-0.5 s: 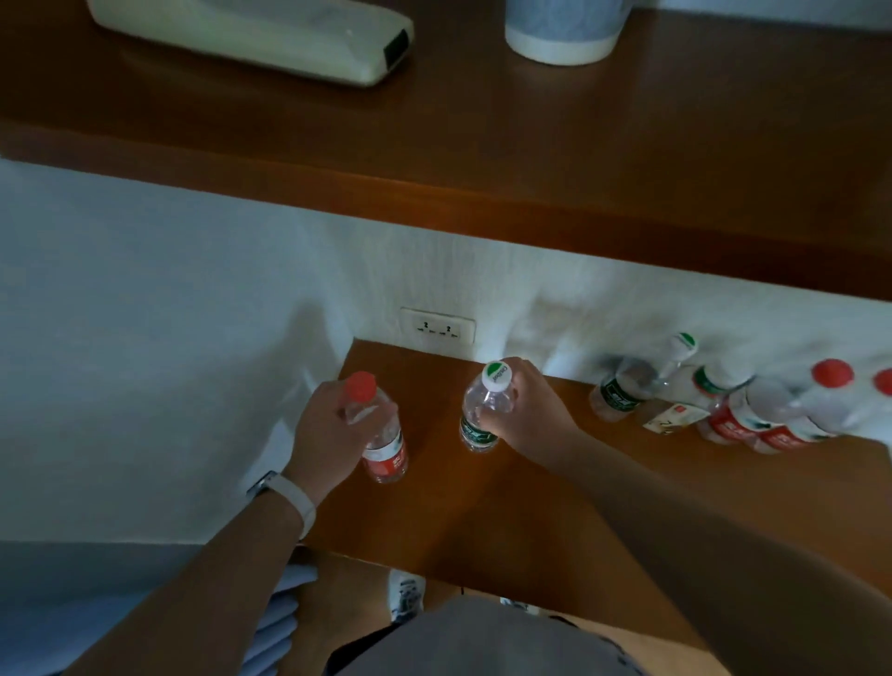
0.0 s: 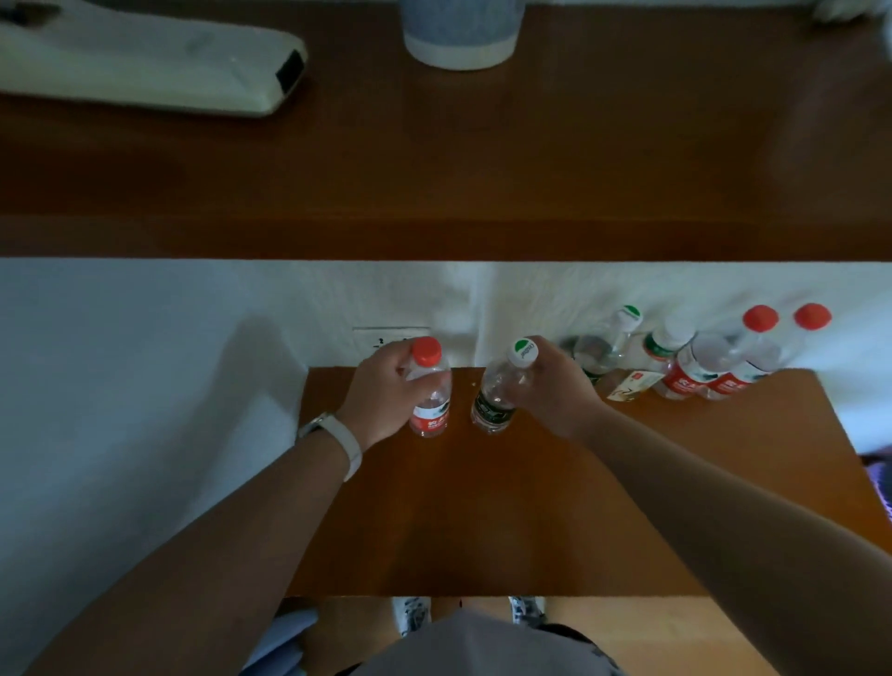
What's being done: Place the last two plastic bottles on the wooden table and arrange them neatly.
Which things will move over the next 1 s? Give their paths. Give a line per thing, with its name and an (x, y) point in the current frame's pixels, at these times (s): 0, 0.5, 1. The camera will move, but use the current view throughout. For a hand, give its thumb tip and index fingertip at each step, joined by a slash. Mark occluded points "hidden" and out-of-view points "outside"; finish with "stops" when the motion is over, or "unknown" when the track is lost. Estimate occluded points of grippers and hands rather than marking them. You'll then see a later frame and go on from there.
clear plastic bottle with red cap and red label: (429, 392) (474, 356) (477, 354)
clear plastic bottle with white-green cap and green label: (502, 389) (529, 353) (530, 355)
left hand: (448, 374)/(442, 357) (494, 348)/(491, 320) (486, 336)/(477, 314)
right hand: (495, 389)/(507, 355) (526, 357)/(526, 314) (537, 348)/(547, 310)

